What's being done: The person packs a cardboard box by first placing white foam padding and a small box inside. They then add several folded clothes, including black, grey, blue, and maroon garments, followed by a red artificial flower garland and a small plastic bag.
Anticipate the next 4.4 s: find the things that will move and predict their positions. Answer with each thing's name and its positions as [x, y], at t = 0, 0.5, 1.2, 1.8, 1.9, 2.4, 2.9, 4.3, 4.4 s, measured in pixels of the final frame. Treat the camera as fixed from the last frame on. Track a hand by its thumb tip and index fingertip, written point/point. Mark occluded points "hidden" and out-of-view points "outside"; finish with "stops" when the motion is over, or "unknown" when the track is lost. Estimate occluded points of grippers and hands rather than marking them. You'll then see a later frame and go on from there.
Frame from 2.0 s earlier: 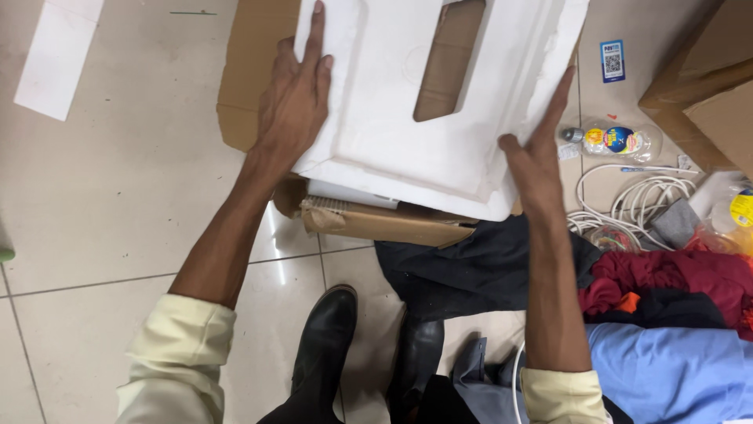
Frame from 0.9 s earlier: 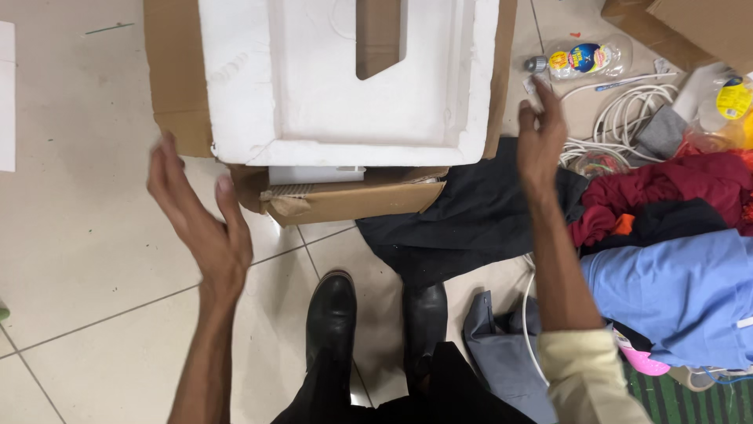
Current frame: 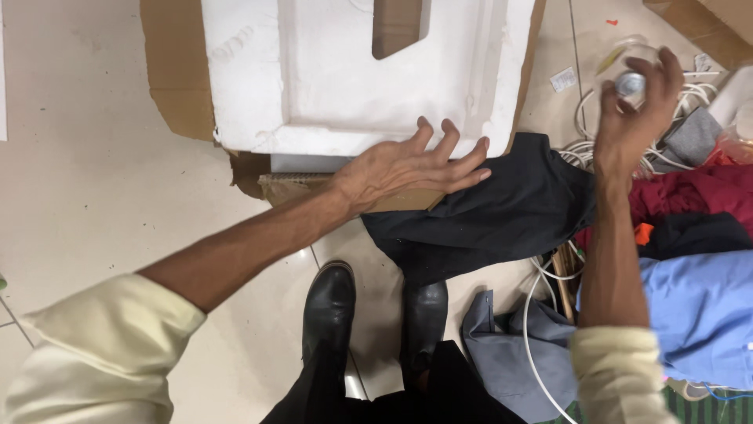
white foam packing block: [367, 49] [353, 59] [335, 66] [336, 62] [336, 64] [332, 68] [355, 88] [522, 97] [470, 101]
clear plastic bottle with yellow label: [629, 68] [572, 149] [441, 143] [420, 144] [415, 147] hidden hidden hidden hidden
left hand: [411, 147]/[488, 171] [382, 155]/[462, 148] [402, 118]/[427, 98] [405, 112]/[428, 96] [415, 121]/[429, 99] [405, 147]/[424, 142] [426, 186]/[447, 180] [371, 70]/[375, 45] [436, 110]/[438, 87]
right hand: [604, 89]/[623, 64] [613, 189]/[634, 168] [470, 161]/[484, 133] [414, 168]/[420, 157] [422, 160]/[433, 143] [409, 147]/[430, 115] [561, 127]/[547, 85] [672, 106]/[655, 11] [503, 95]/[503, 14]

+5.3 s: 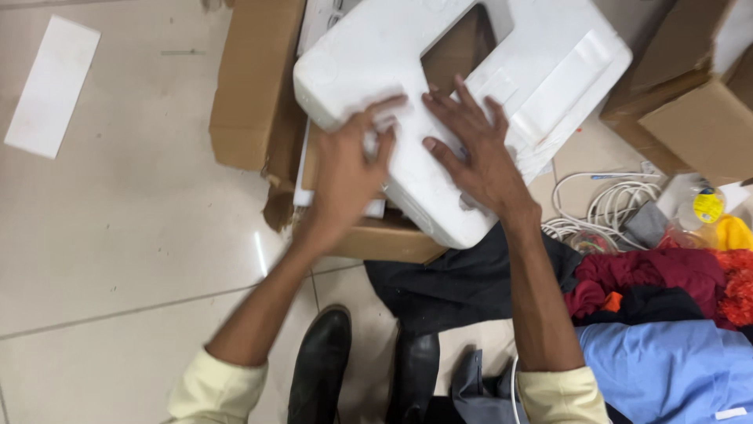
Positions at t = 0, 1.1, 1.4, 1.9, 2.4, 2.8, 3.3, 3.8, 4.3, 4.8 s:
white foam packing block: [465, 100] [427, 64] [425, 68] [428, 61] [414, 74] [463, 68] [492, 28] outside stops
clear plastic bottle with yellow label: hidden [416, 211] [416, 211] [416, 211] [406, 228] hidden hidden hidden hidden hidden
large filled cardboard box: [353, 141] [353, 141] [353, 141] [353, 141] [376, 130] [408, 116] [443, 61] [350, 89] stops
black garment: [465, 283] [465, 283] [465, 283] [465, 283] [465, 283] [465, 283] [465, 283] [465, 283] [465, 283] [551, 248]
small metal knob: hidden hidden hidden hidden hidden [322, 253] [322, 253] [322, 253] [322, 253] [352, 261]
left hand: [395, 129]/[402, 99] [360, 120]/[313, 58] [358, 126]/[310, 65] [324, 134]/[288, 85] [348, 236]/[272, 213] [338, 147]/[273, 94] [301, 52]/[276, 50] [347, 219]/[346, 187] [321, 254]/[326, 221] [345, 265]/[354, 246]
right hand: [426, 145]/[430, 98] [499, 111]/[509, 100] [500, 111]/[507, 105] [546, 129]/[534, 112] [490, 163]/[495, 149] [478, 171]/[500, 160] [429, 112]/[425, 111] [361, 102]/[360, 88] [399, 330]/[379, 312] [507, 274]/[504, 244]

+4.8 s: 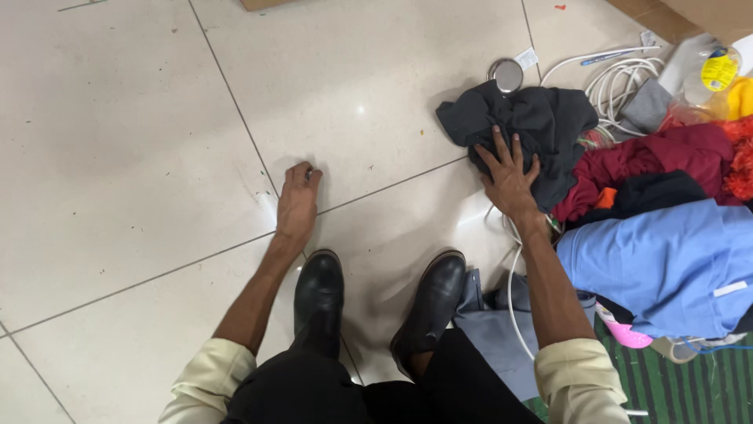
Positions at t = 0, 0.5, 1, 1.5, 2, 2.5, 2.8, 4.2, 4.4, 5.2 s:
open cardboard box lined with white paper: [694, 16] [694, 16] [694, 16] [694, 16] [694, 16] [694, 16] [694, 16] outside outside outside
black garment: [518, 135] [667, 159] stops
small metal knob: [309, 173] [486, 259] outside [752, 340] outside outside outside stops
round steel lid: [506, 75] [506, 75] [506, 75] [506, 75] [506, 75] [506, 75] [506, 75] [534, 139] [537, 133] outside
left hand: [311, 187]/[318, 166] [460, 246]/[461, 239] [686, 392]/[692, 400] [614, 294]/[619, 291] [616, 194]/[635, 180] [669, 177]/[693, 154] outside [728, 7]/outside outside outside
right hand: [482, 179]/[476, 148] [459, 248]/[462, 216] [497, 258]/[498, 237] [495, 289]/[500, 274] [643, 192]/[599, 173] outside outside [538, 147]/[556, 132] [541, 139]/[549, 128] [666, 123]/[665, 111]

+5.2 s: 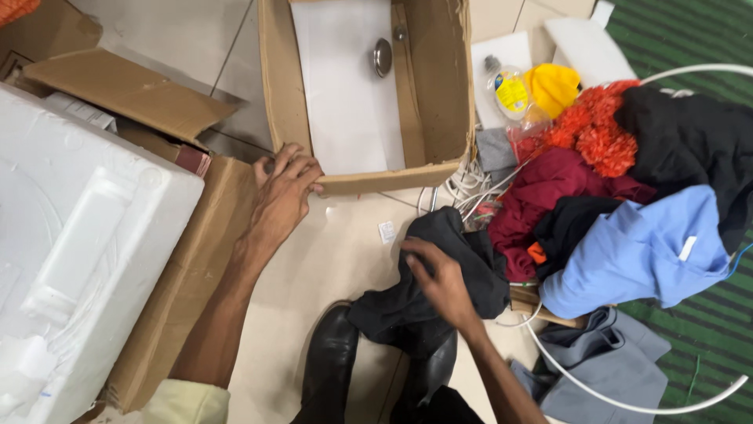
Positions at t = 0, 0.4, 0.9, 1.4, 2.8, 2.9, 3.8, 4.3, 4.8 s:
open cardboard box lined with white paper: [367, 82] [373, 109] [359, 156] [362, 164] [406, 204] stops
black garment: [435, 283] [430, 282] [430, 276] [447, 294] [473, 306] [479, 320] [416, 306] [503, 170] [499, 51]
left hand: [305, 190]/[319, 176] [309, 193]/[323, 184] [288, 231]/[309, 216] [269, 183]/[289, 155] [400, 291]/[397, 279] [398, 301]/[395, 297] [408, 314]/[405, 300] [459, 155]/[457, 134] [461, 25]/[458, 17]
right hand: [409, 262]/[406, 244] [425, 324]/[427, 269] [439, 294]/[441, 253] [453, 310]/[462, 284] [561, 331]/[551, 335] [569, 335]/[566, 345] [435, 330]/[432, 321] [542, 190]/[523, 174] [541, 45]/[533, 35]

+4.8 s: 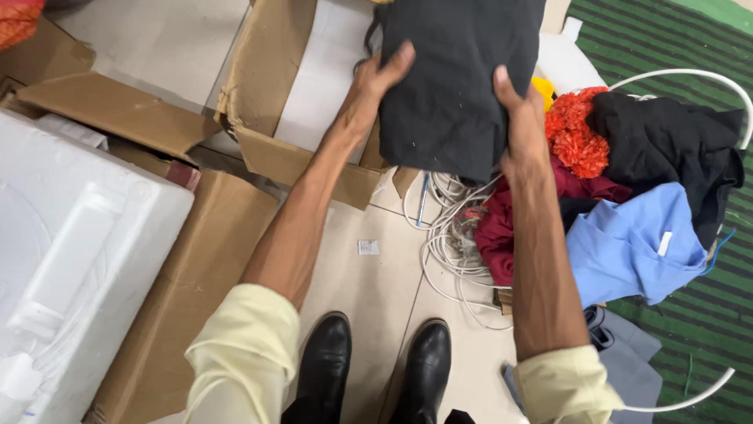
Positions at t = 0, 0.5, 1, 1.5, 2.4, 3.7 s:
open cardboard box lined with white paper: [324, 82] [324, 82] [334, 135] [368, 158] [391, 202] [391, 202]
black garment: [456, 82] [472, 39] [464, 120] [325, 197] [346, 220] [373, 221]
left hand: [412, 59]/[416, 46] [479, 121]/[512, 40] [356, 219]/[364, 188] [384, 280]/[392, 274] [335, 214]/[336, 185] [334, 194]/[345, 188]
right hand: [505, 73]/[501, 60] [518, 51]/[500, 37] [523, 95]/[528, 90] [367, 186]/[365, 152] [411, 212]/[410, 193] [422, 286]/[418, 215]

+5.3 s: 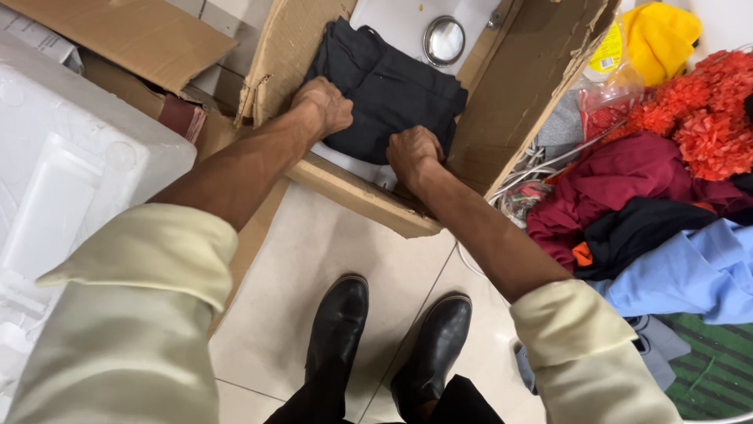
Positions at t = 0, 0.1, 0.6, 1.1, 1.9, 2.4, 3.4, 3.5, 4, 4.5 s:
black garment: [386, 97] [380, 106] [392, 121] stops
grey trousers: [653, 347] [653, 347] [653, 347] [653, 347] [616, 310] outside outside [729, 143] [684, 136] [664, 145]
left hand: [309, 137]/[324, 122] [309, 138]/[325, 123] [359, 110]/[368, 102] [637, 105]/[618, 106] [634, 223]/[621, 221] [676, 164]/[666, 170] [625, 8]/[605, 46] [603, 35]/[585, 54] [534, 117]/[533, 21] [515, 12]/[488, 28]
right hand: [412, 165]/[419, 161] [404, 168]/[408, 168] [441, 165]/[415, 142] [530, 249]/[538, 226] [586, 280]/[599, 293] outside [734, 136]/outside [717, 142]/[748, 106] [701, 130]/[713, 104] [699, 148]/[724, 110]

